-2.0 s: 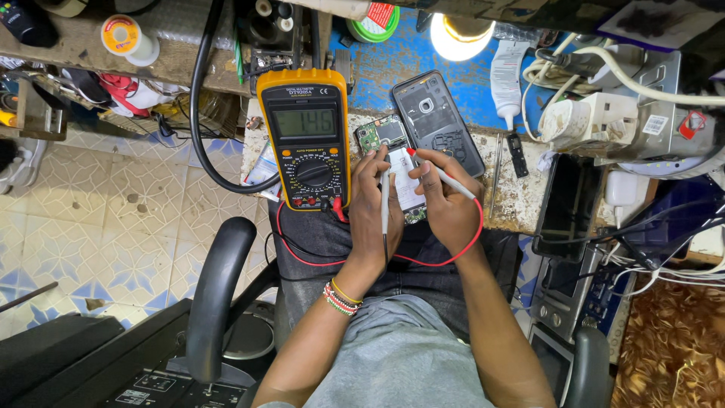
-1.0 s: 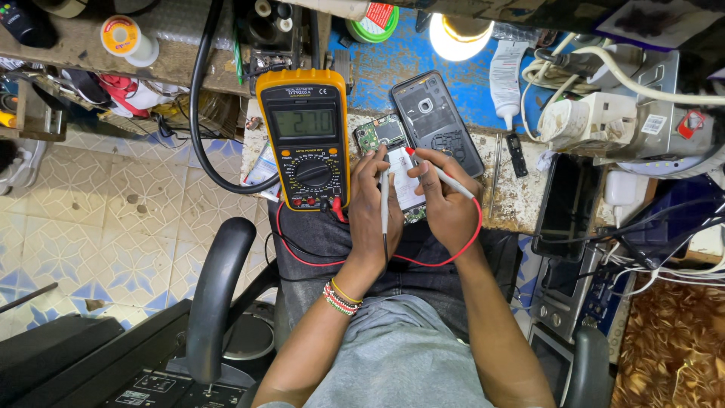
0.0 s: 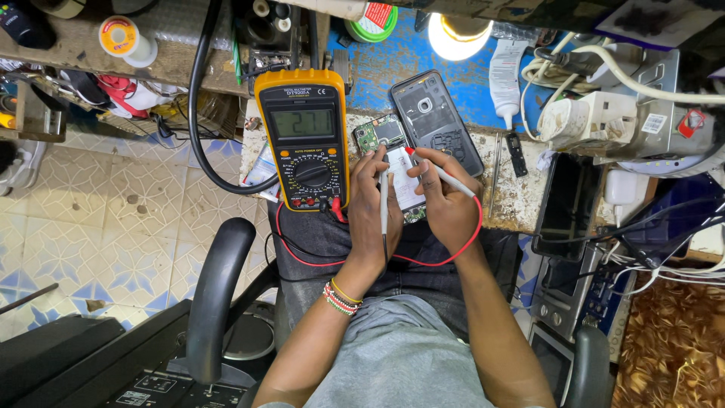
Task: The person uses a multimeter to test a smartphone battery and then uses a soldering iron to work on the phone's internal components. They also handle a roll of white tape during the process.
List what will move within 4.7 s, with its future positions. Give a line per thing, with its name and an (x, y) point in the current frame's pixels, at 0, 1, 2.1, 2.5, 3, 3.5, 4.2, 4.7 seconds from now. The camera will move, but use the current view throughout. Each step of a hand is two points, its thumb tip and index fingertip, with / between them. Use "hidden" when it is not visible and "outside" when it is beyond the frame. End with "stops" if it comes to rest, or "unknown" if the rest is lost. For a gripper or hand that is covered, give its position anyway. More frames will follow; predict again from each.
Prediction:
red-tipped multimeter probe with red lead: (443, 175) (438, 178) (449, 175) (451, 174) (427, 328) (381, 298) stops
grey multimeter probe with black lead: (384, 202) (383, 202) (383, 201) (383, 203) (383, 295) (371, 342) (371, 319) (371, 319)
thin black cable with wire ends: hidden hidden hidden hidden hidden (530, 313) (502, 319) (488, 328)
left hand: (390, 176)/(386, 168) (392, 177)/(386, 169) (389, 176)/(385, 169) (390, 176)/(385, 167) (397, 268)/(402, 252) (364, 315)/(396, 286) (502, 346)/(499, 331) (494, 342)/(482, 346)
right hand: (428, 161)/(418, 151) (419, 163)/(406, 159) (434, 160)/(418, 158) (438, 159)/(424, 155) (406, 311)/(397, 291) (533, 325)/(536, 307) (522, 326)/(518, 319) (492, 334)/(494, 318)

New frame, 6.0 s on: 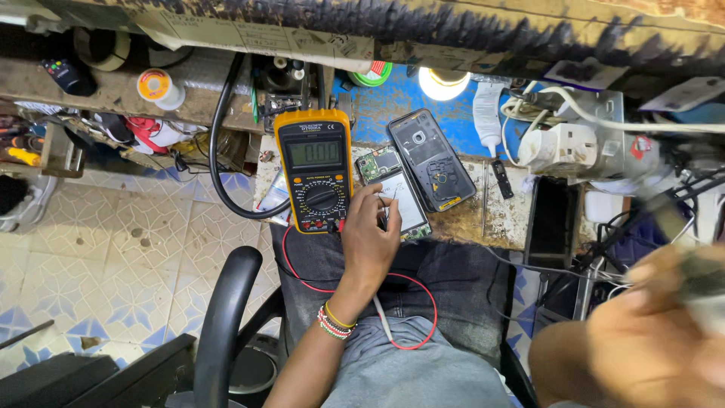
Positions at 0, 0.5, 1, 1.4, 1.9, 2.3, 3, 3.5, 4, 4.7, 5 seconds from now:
opened smartphone with exposed battery: (393, 195) (390, 193) (391, 191) (403, 202) (417, 200) stops
soldering iron: hidden (514, 242) (513, 227) (511, 226) (517, 230) (492, 218) (428, 167) (417, 163) (419, 158) (518, 232) (505, 228)
thin black cable with wire ends: (385, 214) (391, 205) (389, 203) (389, 213) (402, 216) (401, 218) (400, 217) (399, 217) (400, 218) (394, 207) (394, 205)
left hand: (390, 204)/(386, 205) (397, 197)/(393, 199) (395, 194)/(392, 196) (398, 203)/(393, 204) (413, 209)/(406, 211) (412, 212)/(407, 209) (413, 212)/(406, 211) (413, 212)/(406, 210) (412, 214)/(407, 211) (400, 198)/(400, 202) (398, 195)/(400, 198)

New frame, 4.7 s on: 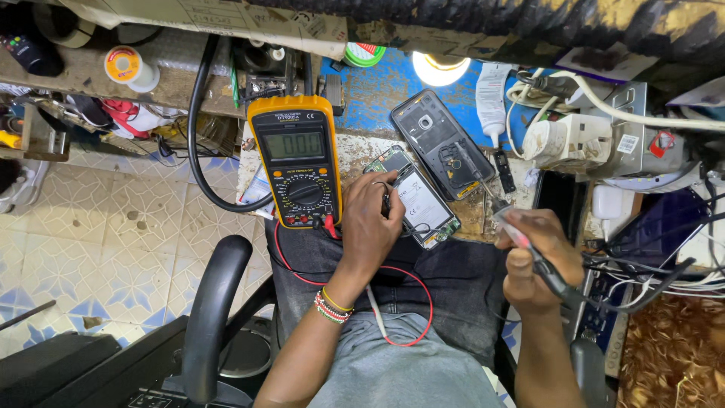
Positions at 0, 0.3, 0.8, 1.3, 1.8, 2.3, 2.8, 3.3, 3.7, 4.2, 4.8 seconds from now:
soldering iron: (519, 237) (504, 233) (476, 211) (470, 201) (470, 197) (491, 215) (480, 207) (461, 201) (456, 203) (454, 204) (468, 213)
right hand: (507, 251)/(497, 216) (511, 242)/(491, 202) (458, 200)/(462, 193) (465, 187)/(462, 189) (469, 183)/(464, 187) (485, 200)/(485, 195) (463, 194)/(470, 192) (450, 186)/(453, 186) (442, 188)/(447, 187) (442, 191)/(446, 189) (457, 198)/(459, 195)

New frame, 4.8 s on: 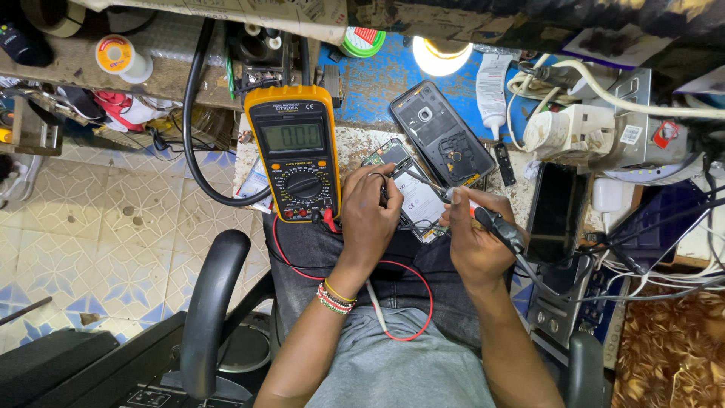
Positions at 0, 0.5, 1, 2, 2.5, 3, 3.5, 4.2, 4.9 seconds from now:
soldering iron: (467, 206) (473, 204) (476, 209) (490, 210) (494, 210) (494, 209) (490, 206) (483, 205) (492, 199)
thin black cable with wire ends: (384, 193) (383, 192) (384, 192) (391, 212) (387, 204) (392, 208) (388, 205) stops
left hand: (388, 181)/(390, 182) (388, 180)/(389, 180) (390, 180)/(390, 183) (401, 187)/(390, 178) (402, 188)/(404, 183) (402, 196)/(402, 193) (397, 192)/(396, 189) stops
right hand: (456, 191)/(458, 188) (464, 191)/(466, 185) (469, 196)/(473, 191) (487, 198)/(487, 194) (490, 198)/(492, 193) (490, 195)/(492, 190) (486, 195)/(487, 189) (478, 189)/(479, 185) (485, 186)/(486, 184)

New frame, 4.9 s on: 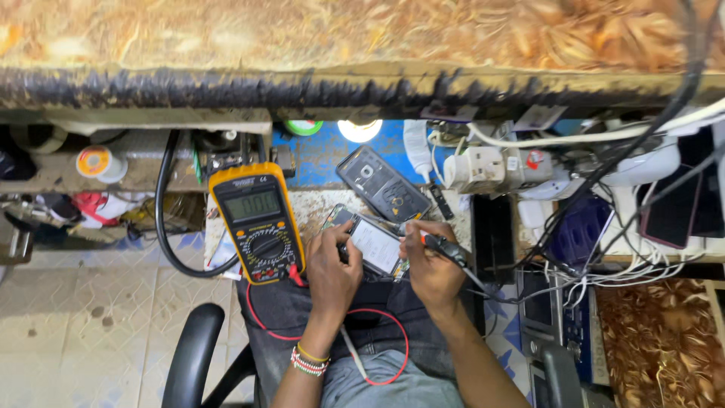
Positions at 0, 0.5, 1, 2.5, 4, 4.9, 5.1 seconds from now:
soldering iron: (420, 235) (418, 240) (416, 243) (403, 235) (412, 243) (420, 247) (420, 248)
right hand: (412, 225)/(413, 223) (411, 232)/(409, 227) (412, 234)/(411, 231) (395, 224)/(395, 226) (405, 231)/(404, 230) (414, 235)/(413, 233) (414, 236)/(414, 234)

